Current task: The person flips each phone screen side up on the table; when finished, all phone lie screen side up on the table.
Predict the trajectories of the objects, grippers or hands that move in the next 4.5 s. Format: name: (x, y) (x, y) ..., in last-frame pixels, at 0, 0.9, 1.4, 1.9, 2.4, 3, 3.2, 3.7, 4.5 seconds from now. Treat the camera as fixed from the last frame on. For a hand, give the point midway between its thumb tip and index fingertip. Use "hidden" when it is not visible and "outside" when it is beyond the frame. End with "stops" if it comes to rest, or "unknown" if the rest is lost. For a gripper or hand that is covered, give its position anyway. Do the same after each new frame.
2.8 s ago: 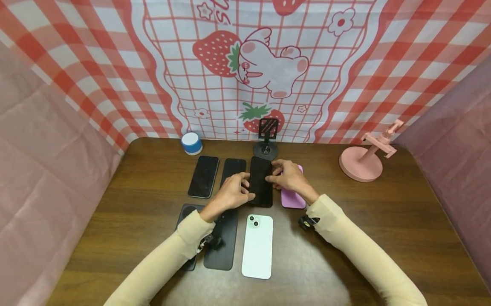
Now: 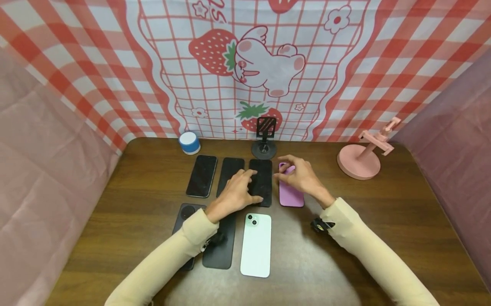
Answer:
left hand: (260, 185) (288, 187) (298, 194) (300, 199) (301, 196) stops
right hand: (276, 167) (296, 165) stops

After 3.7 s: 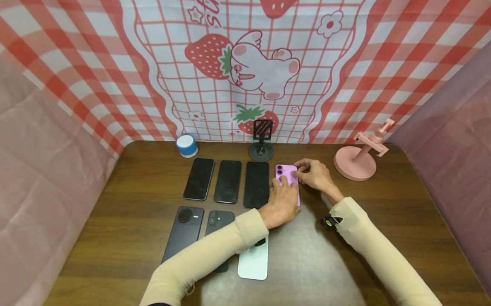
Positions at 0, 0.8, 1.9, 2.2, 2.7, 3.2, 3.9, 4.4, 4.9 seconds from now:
left hand: (296, 197) (297, 196) (300, 191) (300, 190) (296, 186) (297, 183) (294, 181) (289, 180) (282, 183)

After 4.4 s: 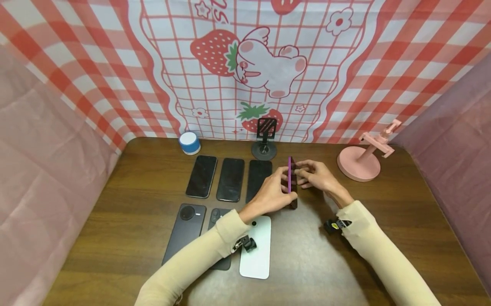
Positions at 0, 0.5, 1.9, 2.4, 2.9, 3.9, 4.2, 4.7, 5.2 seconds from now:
left hand: (292, 180) (286, 182) (285, 189) (285, 189) (282, 188) (233, 195) (218, 200) (201, 211) (193, 228)
right hand: (296, 167) (296, 169) (299, 171) (299, 171) (300, 172) (270, 183) (254, 189) (228, 196) (212, 199)

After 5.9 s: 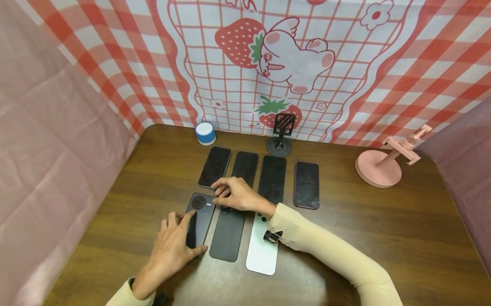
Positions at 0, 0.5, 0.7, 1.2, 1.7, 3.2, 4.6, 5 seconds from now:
left hand: (201, 229) (201, 228) (200, 228) (201, 228) (201, 228) (200, 226) (187, 217) (185, 216)

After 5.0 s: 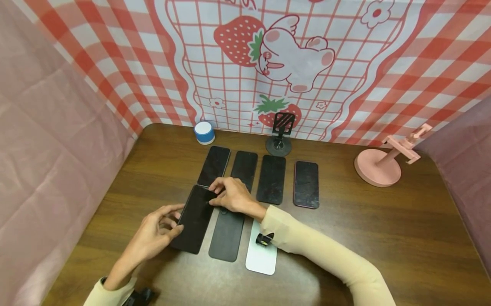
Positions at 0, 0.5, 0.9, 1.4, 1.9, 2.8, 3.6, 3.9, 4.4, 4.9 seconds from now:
left hand: (184, 216) (182, 217) (184, 220) (185, 221) (186, 220) (199, 211) (227, 226) (232, 235) (237, 243) (238, 242)
right hand: (209, 196) (208, 197) (207, 198) (207, 197) (208, 196) (233, 199) (242, 202) (241, 203) (239, 206) (237, 208)

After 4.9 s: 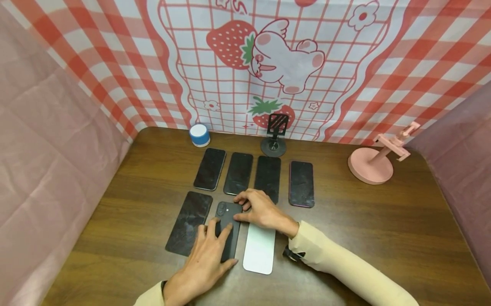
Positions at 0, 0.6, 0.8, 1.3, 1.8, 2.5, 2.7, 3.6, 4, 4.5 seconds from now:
left hand: (235, 243) (235, 243) (235, 242) (235, 242) (234, 242) (233, 238) (231, 236) (228, 231) (223, 228) (218, 226)

